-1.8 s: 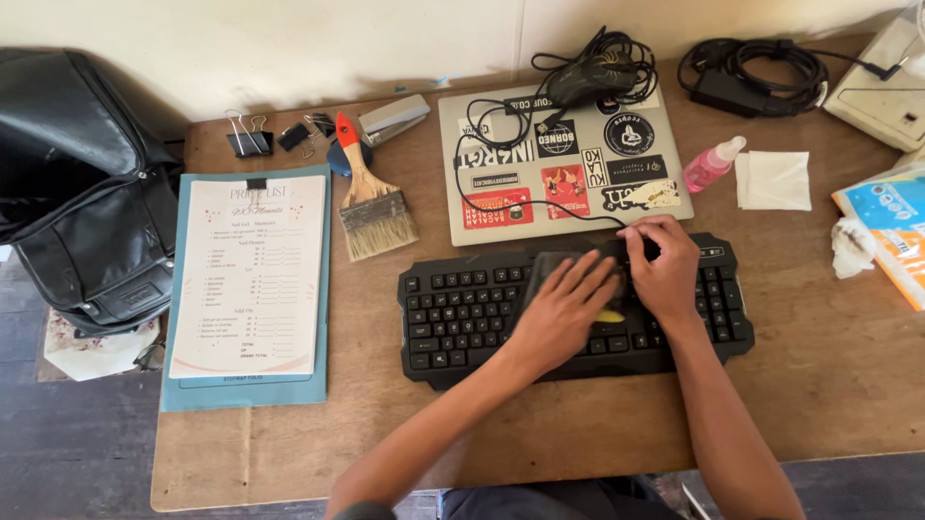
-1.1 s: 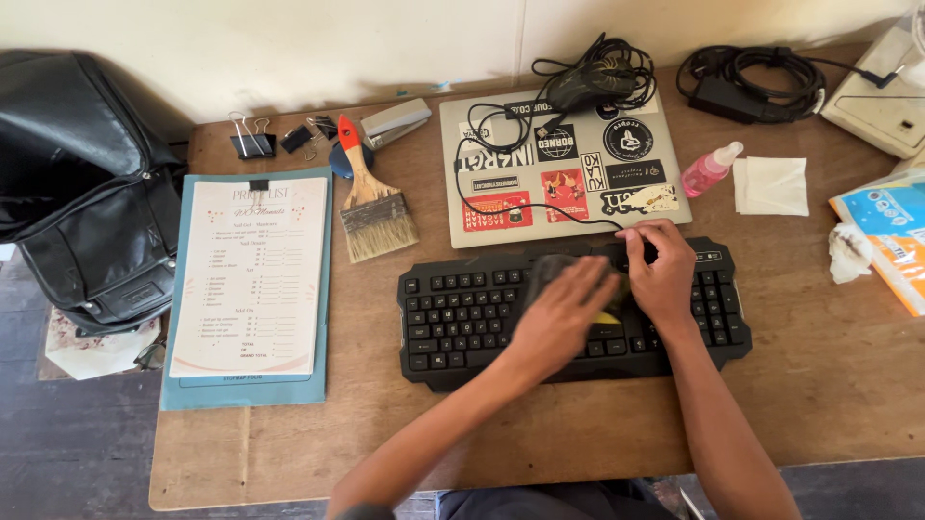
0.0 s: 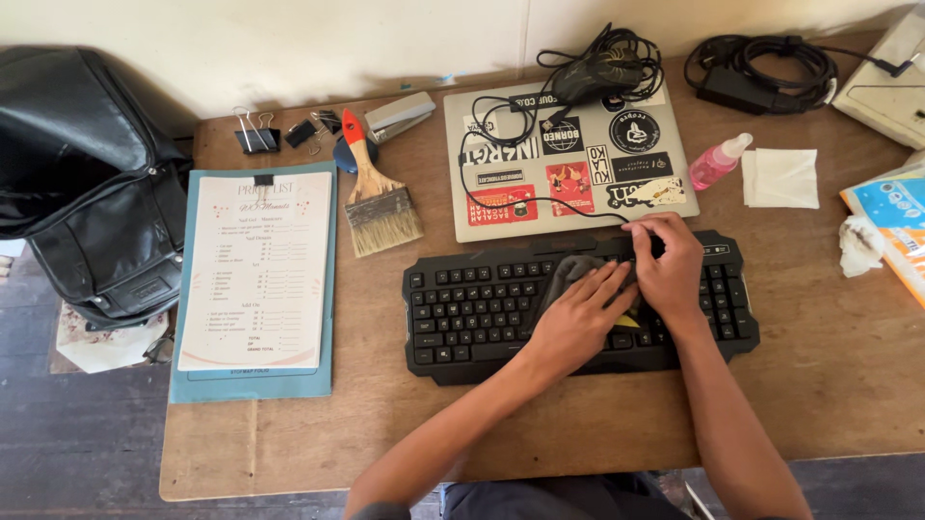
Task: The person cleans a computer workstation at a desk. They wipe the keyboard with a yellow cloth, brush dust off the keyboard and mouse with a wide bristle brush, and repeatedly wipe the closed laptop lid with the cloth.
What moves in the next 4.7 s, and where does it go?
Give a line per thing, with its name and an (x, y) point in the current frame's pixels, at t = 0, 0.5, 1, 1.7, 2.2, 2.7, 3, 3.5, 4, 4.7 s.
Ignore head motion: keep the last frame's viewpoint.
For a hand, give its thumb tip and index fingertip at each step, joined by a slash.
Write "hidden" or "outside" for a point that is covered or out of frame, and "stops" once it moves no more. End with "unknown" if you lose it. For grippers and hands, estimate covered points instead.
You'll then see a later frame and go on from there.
yellow and dark grey cloth: (582, 290) (507, 300) (587, 292) (543, 289) (573, 261) (516, 160) (509, 161) (500, 154) stops
wide bristle brush with red-tipped handle: (374, 189) (374, 189) (374, 189) (374, 189) (374, 189) (374, 189) (374, 189) (370, 182) (517, 213) (559, 222)
left hand: (600, 317)/(629, 286) (511, 327)/(536, 289) (600, 321)/(627, 290) (527, 262)/(539, 257) (546, 243)/(523, 208) (504, 170)/(486, 162) (475, 169)/(432, 145) (379, 173)/(355, 181) (509, 198)/(499, 189) (567, 216)/(542, 201)
right hand: (637, 226)/(630, 225) (633, 228)/(626, 228) (641, 226)/(632, 225) (610, 257)/(594, 233) (603, 251)/(586, 244) (701, 190)/(708, 172) (696, 196)/(706, 176) (638, 208)/(635, 194) (650, 209)/(623, 204) (658, 208)/(621, 206)

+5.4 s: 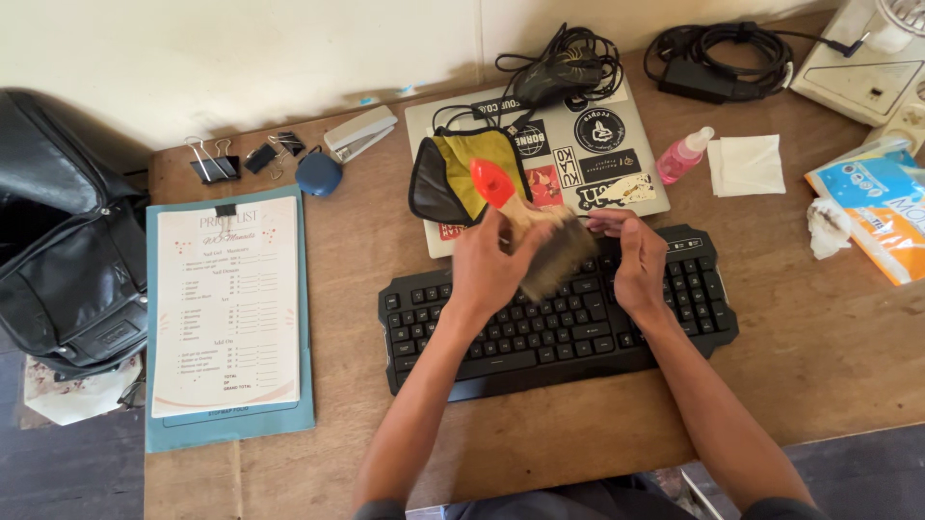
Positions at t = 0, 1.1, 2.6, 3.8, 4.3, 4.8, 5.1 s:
wide bristle brush with red-tipped handle: (535, 228) (554, 278) (492, 256) (474, 265) (464, 249) (440, 255) (449, 283)
left hand: (549, 230)/(520, 223) (567, 286)/(541, 265) (515, 257)/(495, 241) (492, 264)/(483, 249) (485, 248)/(471, 235) (458, 252)/(443, 238) (469, 280)/(467, 272)
right hand: (631, 216)/(595, 214) (639, 220)/(595, 217) (590, 231)/(584, 223) (583, 238)/(578, 234) stops

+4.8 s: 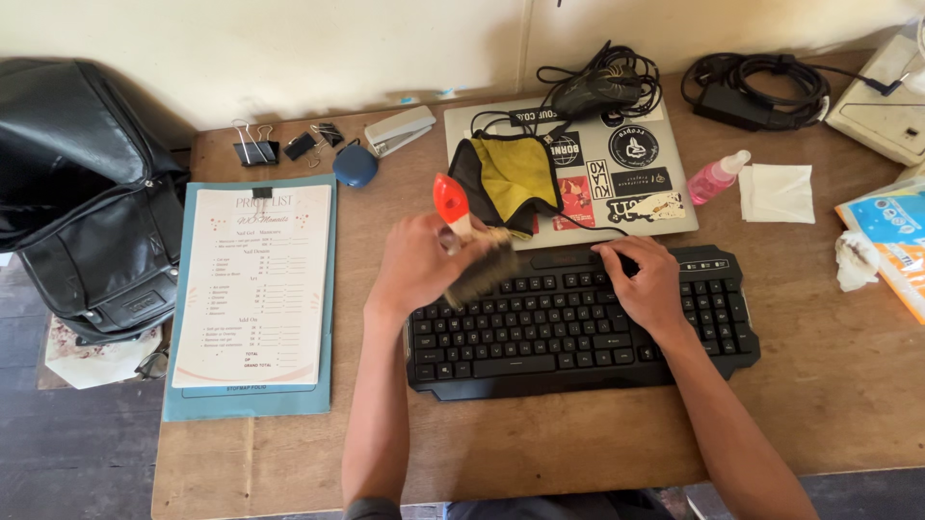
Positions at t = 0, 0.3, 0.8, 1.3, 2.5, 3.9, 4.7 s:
yellow and dark grey cloth: (506, 176) (506, 176) (506, 176) (506, 176) (509, 185) (856, 178) (747, 177)
wide bristle brush with red-tipped handle: (473, 247) (479, 276) (486, 287) (482, 252) (429, 224) (465, 220) (436, 207)
black keyboard: (580, 321) (577, 321) (578, 323) (580, 324) (598, 332) stops
left hand: (487, 248)/(473, 233) (495, 276)/(493, 268) (498, 288)/(498, 276) (498, 256)/(492, 242) (436, 207)/(426, 204) (471, 206)/(463, 198) (437, 188)/(427, 185)
right hand: (603, 249)/(600, 247) (602, 249)/(599, 245) (603, 249)/(600, 247) (603, 253)/(605, 251) (518, 244)/(540, 189) (811, 185)/(846, 168) (591, 253)/(603, 248)

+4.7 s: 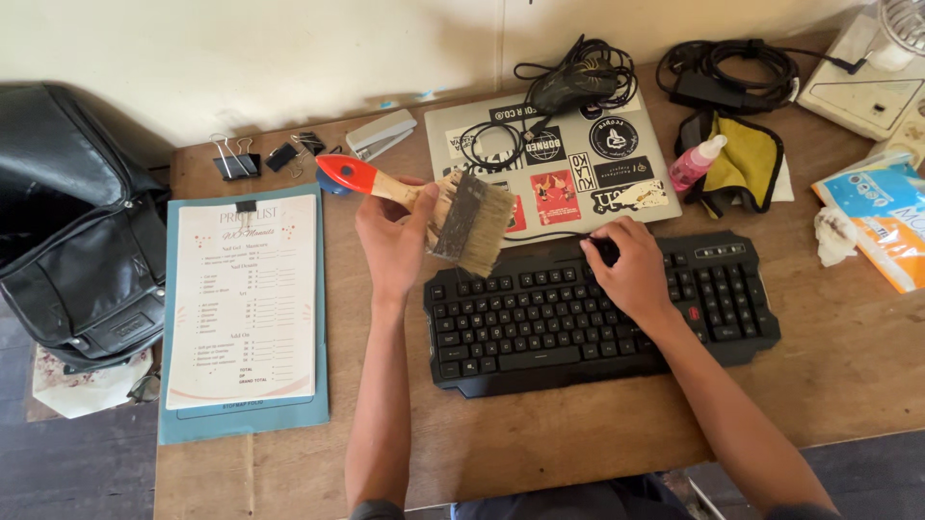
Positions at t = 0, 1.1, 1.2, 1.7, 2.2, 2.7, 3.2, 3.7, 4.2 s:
wide bristle brush with red-tipped handle: (431, 207) (383, 188) (389, 188) (406, 191) (384, 246) (398, 240) stops
black wired mouse: (574, 90) (574, 90) (574, 90) (574, 90) (574, 90) (566, 125) (577, 118) (581, 128) (632, 131)
thin black USB cable: (493, 146) (501, 216) (499, 219) (496, 253) (493, 229) (493, 229) (486, 223) (456, 207) (396, 235)
left hand: (430, 188)/(420, 186) (370, 173)/(375, 173) (376, 172)/(381, 173) (392, 176)/(395, 177) (384, 201)/(350, 189) (444, 196)/(420, 174) (532, 192)/(524, 183) (472, 208)/(456, 197) (381, 227)/(370, 228)
right hand: (587, 244)/(597, 238) (503, 206)/(503, 199) (507, 218)/(504, 211) (506, 291)/(504, 278) (572, 179)/(584, 148) (567, 177)/(597, 127) (562, 164)/(598, 106) (580, 165)/(605, 112) (671, 151)/(655, 123)

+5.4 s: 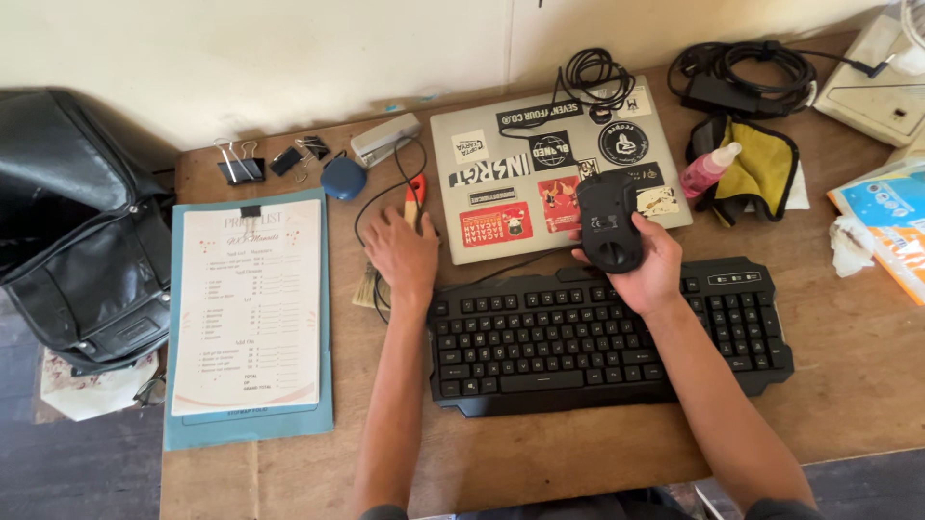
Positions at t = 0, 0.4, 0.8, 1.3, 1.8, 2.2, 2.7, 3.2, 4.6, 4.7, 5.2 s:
wide bristle brush with red-tipped handle: (403, 240) (402, 244) (403, 247) (401, 243) (397, 198) (564, 235) (537, 203) (584, 237) (573, 233) (542, 214) (604, 264)
black wired mouse: (608, 221) (609, 224) (606, 226) (606, 226) (605, 226) (613, 250) (601, 238) (606, 227) (614, 229) (608, 233) (633, 214)
left hand: (424, 218)/(396, 215) (424, 222)/(401, 201) (401, 227)/(403, 204) (416, 226)/(398, 217) (390, 209)/(359, 180) (566, 230)/(560, 207) (558, 222)/(531, 212) (582, 270)/(564, 243) (574, 263)/(560, 248) (558, 231)/(545, 196) (601, 295)/(605, 262)
right hand: (639, 214)/(594, 203) (638, 215)/(593, 205) (636, 218)/(591, 208) (635, 217)/(590, 207) (636, 215)/(595, 207) (631, 218)/(600, 208) (630, 218)/(585, 216) (636, 222)/(603, 216) (648, 212)/(605, 203) (639, 212)/(597, 206) (667, 206)/(611, 204)

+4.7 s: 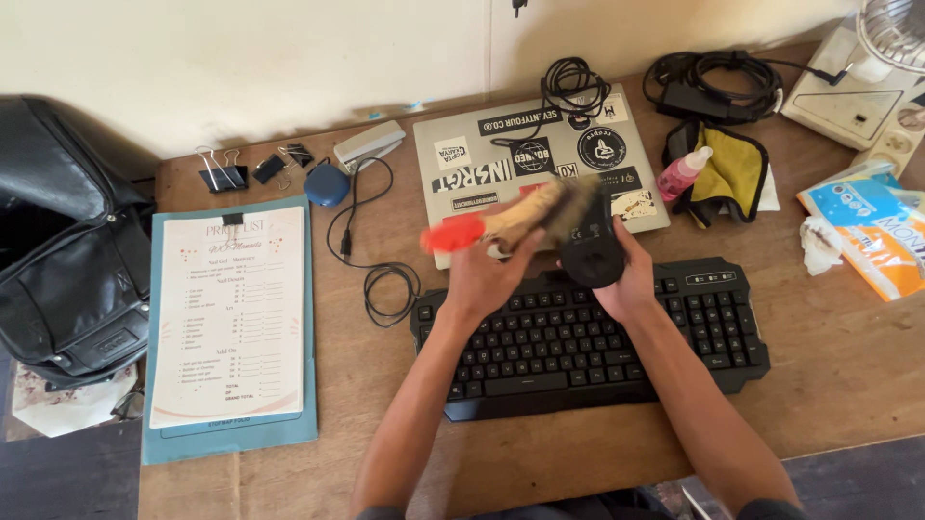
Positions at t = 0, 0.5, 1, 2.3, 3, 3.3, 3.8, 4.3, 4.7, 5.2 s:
wide bristle brush with red-tipped handle: (523, 217) (585, 265) (550, 232) (553, 246) (573, 275) (543, 230) (570, 266) (531, 226) (575, 250) (517, 215)
black wired mouse: (590, 235) (614, 217) (596, 236) (582, 238) (593, 236) (593, 255) (587, 235) (577, 255) (582, 241) (567, 254)
left hand: (541, 233)/(527, 200) (584, 295)/(587, 263) (543, 243)/(548, 202) (556, 278)/(549, 254) (567, 306)/(528, 293) (550, 255)/(539, 243) (561, 293)/(567, 244) (540, 251)/(515, 251) (538, 274)/(565, 232) (523, 239)/(508, 188)
right hand: (619, 215)/(579, 210) (646, 209)/(592, 208) (624, 220)/(581, 217) (606, 226)/(580, 204) (622, 215)/(594, 197) (616, 219)/(586, 204) (617, 219)/(590, 199) (607, 226)/(574, 221) (613, 222)/(586, 214) (595, 237)/(562, 220)

